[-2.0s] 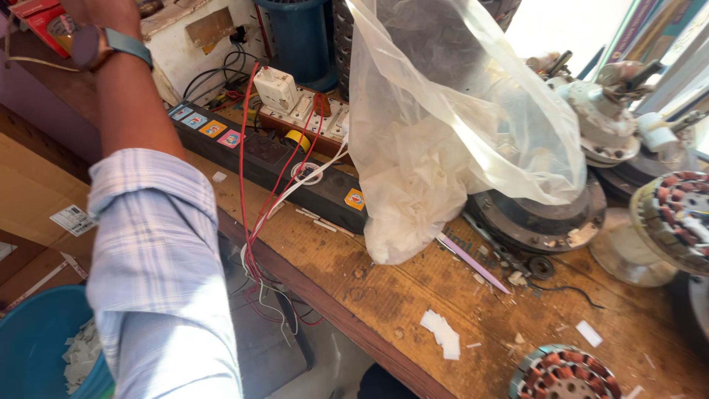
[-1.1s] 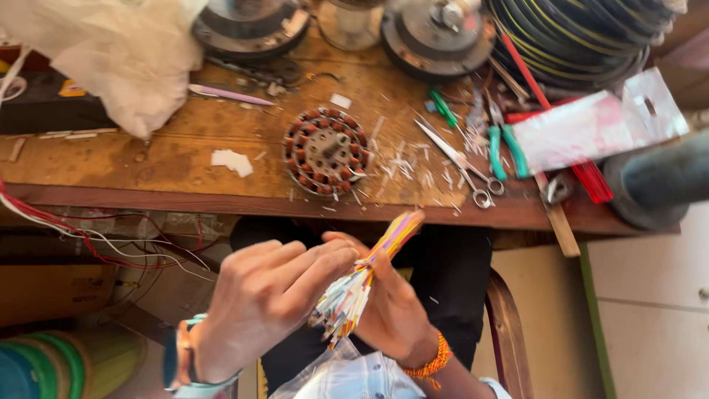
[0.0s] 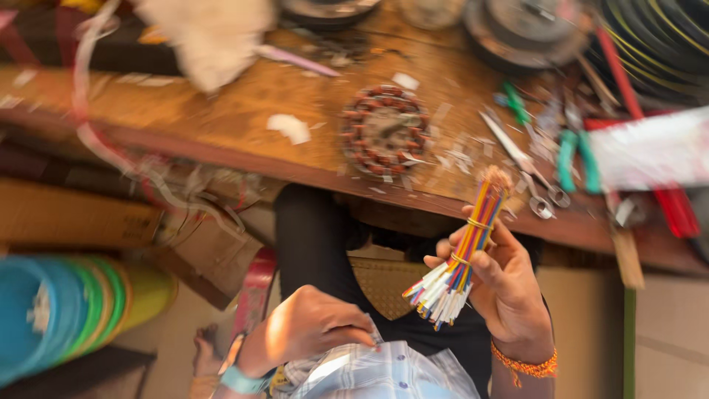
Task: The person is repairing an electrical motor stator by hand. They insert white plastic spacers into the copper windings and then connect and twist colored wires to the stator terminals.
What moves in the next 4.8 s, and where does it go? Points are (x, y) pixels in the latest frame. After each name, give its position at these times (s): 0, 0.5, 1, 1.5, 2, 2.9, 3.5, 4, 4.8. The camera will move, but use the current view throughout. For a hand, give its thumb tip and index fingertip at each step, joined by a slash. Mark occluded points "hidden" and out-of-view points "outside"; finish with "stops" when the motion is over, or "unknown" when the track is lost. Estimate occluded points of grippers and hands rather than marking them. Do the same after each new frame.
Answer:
bundle of colored wires with white sleeves: (465, 253) (261, 74) (264, 75) (267, 76) stops
red, yellow and blue lead wire set: (377, 318) (316, 269) (361, 241) (362, 222) (370, 241) (348, 252) (384, 262) (398, 261) (407, 220)
left hand: (368, 348)/(365, 333) (282, 277)/(291, 267) (336, 230)/(346, 228) (346, 221)/(359, 213) (349, 235)/(353, 233) (331, 276)/(327, 246) (379, 269)/(377, 262) (396, 269)/(392, 262) (406, 191)/(415, 180)
right hand: (471, 249)/(459, 207) (282, 109)/(276, 86) (383, 253)/(377, 236) (385, 234)/(386, 225) (405, 230)/(407, 231) (399, 284)/(399, 258) (406, 275)/(412, 248) (406, 265)/(409, 257) (440, 171)/(437, 155)

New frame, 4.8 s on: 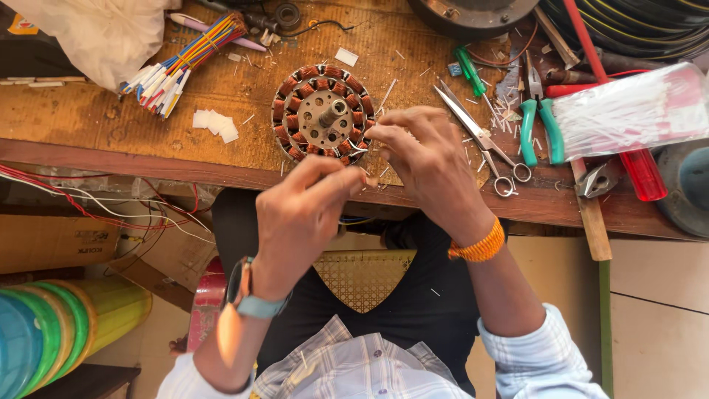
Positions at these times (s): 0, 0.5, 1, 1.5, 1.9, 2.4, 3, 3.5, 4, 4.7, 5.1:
red, yellow and blue lead wire set: (354, 219) (374, 150) (378, 130) hidden hidden hidden hidden hidden hidden hidden hidden
left hand: (351, 186)/(358, 173) (355, 158)/(363, 145) (363, 145)/(371, 126) (364, 144)/(367, 125) (367, 137)/(362, 121) (358, 144)/(364, 128) (360, 153)/(367, 133) (363, 155)/(369, 138) (366, 154)/(373, 136) (367, 154)/(367, 137) (361, 161)/(366, 144)
right hand: (388, 158)/(382, 140) (390, 156)/(390, 158) (392, 125)/(392, 132) (395, 139)/(399, 133) (394, 123)/(402, 119) (376, 114)/(385, 112) (375, 148)/(380, 138) (382, 148)/(389, 142) (393, 142)/(400, 134) (384, 153)/(386, 148) (379, 153)/(383, 144)

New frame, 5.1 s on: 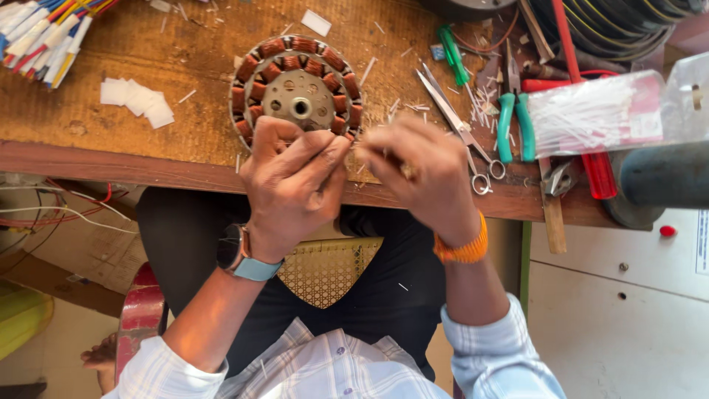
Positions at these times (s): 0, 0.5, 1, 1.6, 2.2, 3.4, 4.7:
right hand: (359, 149)/(363, 138) (356, 135)/(362, 124) (354, 125)/(362, 114) (354, 130)/(360, 123) (353, 162)/(358, 155) (351, 138)/(360, 130) (363, 152)/(363, 143)

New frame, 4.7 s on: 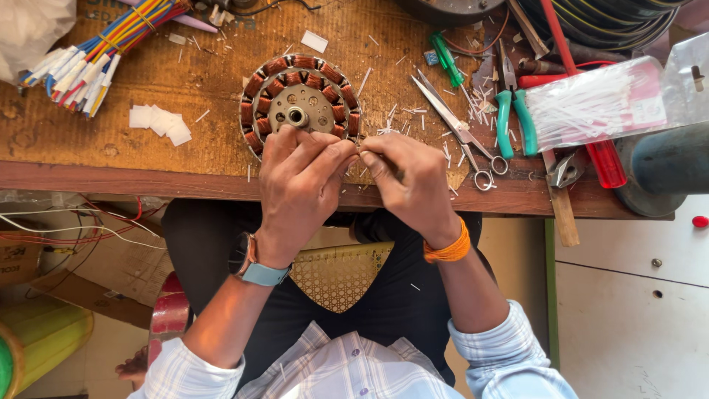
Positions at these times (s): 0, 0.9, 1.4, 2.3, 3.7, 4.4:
red, yellow and blue lead wire set: hidden hidden hidden (319, 165) (294, 215) (252, 232)
left hand: (350, 156)/(351, 143) (347, 149)/(343, 143) (334, 161)/(347, 141) (314, 163)/(296, 135) (297, 235)/(290, 202) (219, 230)/(228, 218)
right hand: (366, 155)/(365, 146) (372, 153)/(361, 138) (369, 144)/(363, 162) (411, 180)/(378, 197) (328, 246)/(322, 248) (362, 260)/(344, 235)

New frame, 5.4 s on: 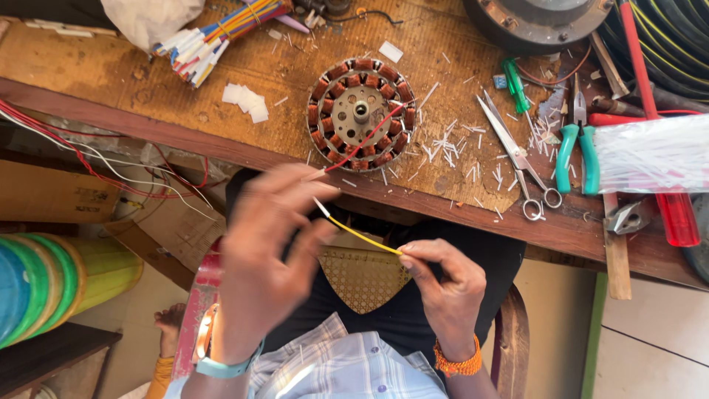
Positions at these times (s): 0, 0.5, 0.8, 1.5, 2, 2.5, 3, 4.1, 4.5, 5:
red, yellow and blue lead wire set: (335, 217) (309, 189) (305, 160) (319, 173) (314, 164) (420, 135) (402, 144) (319, 188) (319, 185) (324, 186)
round motor stator with copper windings: (360, 115) (360, 115) (360, 115) (373, 110) (372, 111) (377, 108) (370, 113) stops
left hand: (328, 223)/(326, 189) (299, 177)/(300, 163) (303, 118)/(303, 120) (307, 77)/(318, 81) (310, 62)/(311, 70) (397, 148)/(426, 128) (393, 151)/(403, 128) (416, 143)/(410, 133) (414, 145)/(417, 131) (418, 147)/(419, 135)
right hand: (402, 257)/(407, 249) (469, 246)/(470, 241) (454, 99)/(444, 75) (434, 148)/(432, 132) (414, 142)/(418, 132) (429, 155)/(434, 144) (423, 161)/(429, 155) (438, 119)/(449, 123) (436, 118)/(449, 118) (430, 159)/(438, 153)

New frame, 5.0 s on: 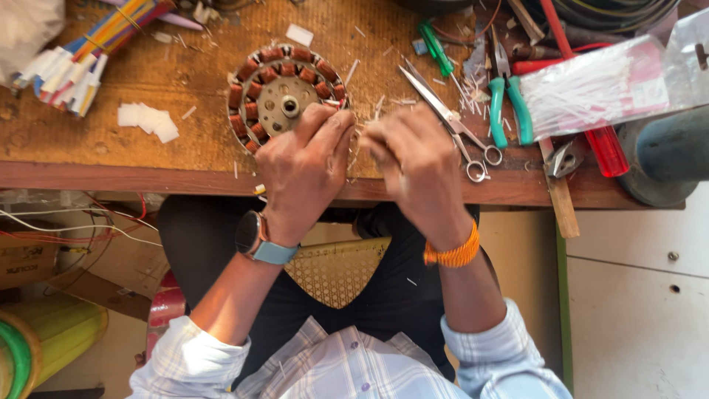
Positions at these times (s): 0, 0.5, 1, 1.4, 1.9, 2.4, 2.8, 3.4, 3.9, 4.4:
left hand: (351, 128)/(348, 116) (352, 137)/(351, 121) (348, 140)/(349, 124) (347, 140)/(348, 126) (344, 140)/(343, 127) (342, 141)/(340, 127) (335, 139)/(336, 123) (337, 144)/(339, 127) stops
right hand: (365, 139)/(372, 131) (365, 120)/(371, 114) (360, 128)/(362, 117) (354, 132)/(359, 124) (353, 154)/(357, 146) (354, 159)/(356, 148) (346, 146)/(346, 136) (351, 124)/(359, 117) (352, 147)/(354, 138) (355, 155)/(357, 143)

